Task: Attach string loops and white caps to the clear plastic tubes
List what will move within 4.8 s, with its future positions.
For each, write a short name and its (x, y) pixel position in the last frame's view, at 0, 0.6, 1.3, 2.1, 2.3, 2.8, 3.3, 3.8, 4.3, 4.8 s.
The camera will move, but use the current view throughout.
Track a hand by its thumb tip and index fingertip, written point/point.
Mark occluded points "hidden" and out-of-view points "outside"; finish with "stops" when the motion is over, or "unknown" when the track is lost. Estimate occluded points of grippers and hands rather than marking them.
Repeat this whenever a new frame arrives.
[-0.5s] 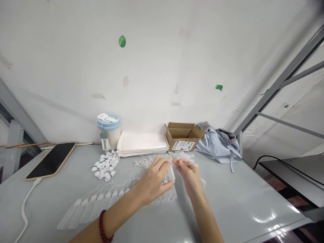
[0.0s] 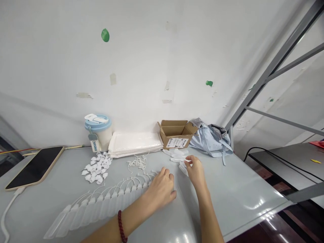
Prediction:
clear plastic tube with string: (168, 178) (173, 187) (174, 182) stops
clear plastic tube: (183, 169) (182, 166) (177, 162) (148, 170) (143, 174) (133, 178) (134, 179) (132, 183) (135, 179) (135, 190)
white string loop: hidden hidden hidden (124, 161) (127, 163) (135, 171) (135, 169) (134, 170) (139, 166) hidden
left hand: (174, 190)/(172, 185) (172, 194)/(171, 186) (149, 171)/(150, 166) (122, 161)/(124, 163) (122, 165)/(125, 167) (131, 174)/(132, 177) (133, 175)/(135, 179) (135, 181)/(137, 180) (138, 194)/(142, 174) (136, 195)/(140, 178)
right hand: (186, 160)/(185, 159) (183, 169)/(182, 166) (176, 161)/(177, 157) (150, 173)/(157, 173) (146, 177)/(152, 176) (138, 183)/(143, 181) (136, 184)/(140, 180) (135, 189)/(133, 179) (137, 180)/(139, 175) (168, 165)/(167, 167)

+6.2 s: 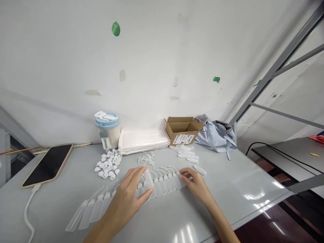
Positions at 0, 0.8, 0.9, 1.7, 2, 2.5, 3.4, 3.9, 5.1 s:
clear plastic tube: (149, 180) (143, 235) (139, 242) (130, 236) stops
clear plastic tube: (200, 169) (200, 169) (200, 169) (200, 169) (200, 169) (200, 169) (199, 170) (199, 171) (135, 160)
white string loop: hidden (147, 202) (142, 207) (131, 213) stops
white string loop: hidden hidden hidden hidden hidden (140, 160) (124, 151) (118, 154) (132, 156)
left hand: (148, 185)/(149, 168) outside/(147, 214) outside/(142, 222) (125, 242)/(129, 213) (133, 164)/(135, 167) (142, 159)/(141, 154) (123, 153)/(125, 154) (117, 156)/(112, 151) (128, 164)/(135, 155)
right hand: (182, 175)/(179, 175) (185, 173)/(183, 173) (185, 175)/(184, 175) (189, 158)/(189, 160) (198, 159)/(197, 160) (197, 160)/(196, 161) (205, 166)/(202, 167) (200, 173)/(197, 167) (138, 165)/(129, 155)

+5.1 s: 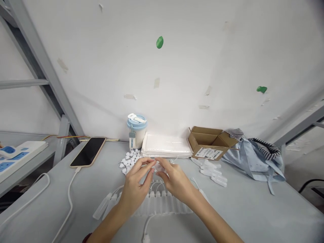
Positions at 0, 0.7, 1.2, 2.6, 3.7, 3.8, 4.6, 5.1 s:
clear plastic tube: (158, 167) (160, 167) (158, 167) outside outside stops
clear plastic tube: hidden hidden hidden (220, 185) hidden hidden (219, 181) (211, 175)
white string loop: (154, 161) (155, 163) (154, 160) (160, 224) (155, 219) stops
left hand: (152, 169)/(160, 161) (154, 167)/(158, 162) (154, 166)/(153, 166) outside (157, 174)/(165, 178) (157, 175)/(165, 179) (155, 168)/(160, 167) (160, 168)/(161, 167)
right hand: (160, 172)/(153, 160) (161, 171)/(154, 160) (159, 171)/(155, 164) outside (215, 165)/(213, 165) (216, 165)/(213, 165) (219, 178)/(220, 180) (211, 178)/(212, 179)

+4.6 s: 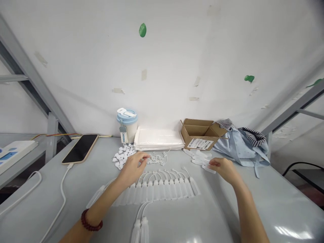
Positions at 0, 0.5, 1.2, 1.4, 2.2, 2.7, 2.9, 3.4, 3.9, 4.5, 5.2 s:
clear plastic tube: (209, 169) (201, 164) (167, 176) (166, 176) (167, 177) (166, 181) (168, 183) (163, 187) (160, 201) (153, 240) (152, 235)
white string loop: (150, 157) (151, 157) (161, 167) (161, 166) (166, 162) (165, 162) (167, 163) hidden hidden (156, 205) (155, 205)
left hand: (146, 160)/(152, 159) (150, 160)/(151, 158) (160, 174)/(166, 176) (160, 174)/(166, 175) (165, 182)/(168, 168) (163, 188)/(167, 173) (167, 191)/(168, 171) (162, 191)/(167, 171) (158, 206)/(165, 189) outside/(160, 232) outside/(152, 226)
right hand: (209, 166)/(209, 168) (201, 166)/(202, 168) (165, 181)/(162, 176) (166, 181)/(163, 172) (163, 180)/(165, 173) (169, 173)/(161, 168) (170, 176)/(160, 167) (162, 180)/(161, 176) (161, 188)/(164, 192) (191, 155)/(191, 169) (202, 152)/(201, 164)

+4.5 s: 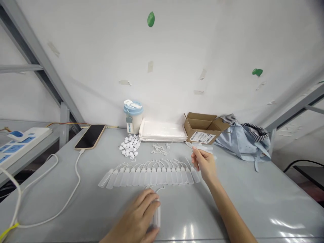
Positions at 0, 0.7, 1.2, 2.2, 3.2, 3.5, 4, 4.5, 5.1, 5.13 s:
clear plastic tube: hidden hidden (199, 156) (200, 157) (169, 159) (167, 162) (167, 164) (164, 165) (170, 174) (170, 174)
white string loop: hidden hidden hidden (165, 146) (163, 150) (161, 154) (163, 156) (164, 158) (172, 154) (172, 153)
left hand: (151, 224)/(163, 209) (148, 223)/(156, 205) (147, 159)/(152, 160) (165, 146)/(166, 148) (163, 153)/(166, 155) (161, 156)/(166, 158) (165, 160)/(165, 160) (165, 162)/(165, 164) (168, 181)/(172, 164) (169, 182)/(172, 165)
right hand: (193, 146)/(193, 159) (204, 144)/(202, 156) (197, 151)/(198, 155) (200, 159)/(195, 154) (172, 162)/(167, 156) (170, 165)/(165, 157) (170, 168)/(165, 157) (169, 172)/(164, 159) (175, 170)/(168, 164) (176, 171)/(168, 164)

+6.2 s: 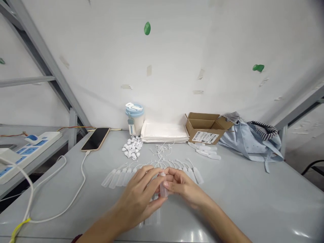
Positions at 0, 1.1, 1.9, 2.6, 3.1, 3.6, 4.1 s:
clear plastic tube: (163, 186) (164, 212) (164, 207) stops
clear plastic tube: hidden hidden (210, 151) (209, 151) (206, 155) (167, 161) (165, 165)
white string loop: (163, 167) hidden (164, 187) stops
white string loop: hidden hidden hidden (161, 140) (154, 141) (155, 159) (153, 161)
left hand: (162, 190)/(168, 180) (167, 223)/(165, 211) (161, 157)/(166, 160) (161, 139)/(160, 141) (156, 139)/(155, 142) (158, 155)/(155, 166) (160, 157)/(156, 170)
right hand: (165, 182)/(159, 180) (226, 140)/(215, 147) (207, 149)/(204, 148) (205, 149)/(203, 151) (201, 153)/(202, 155) (168, 162)/(163, 156) (163, 169)/(159, 158)

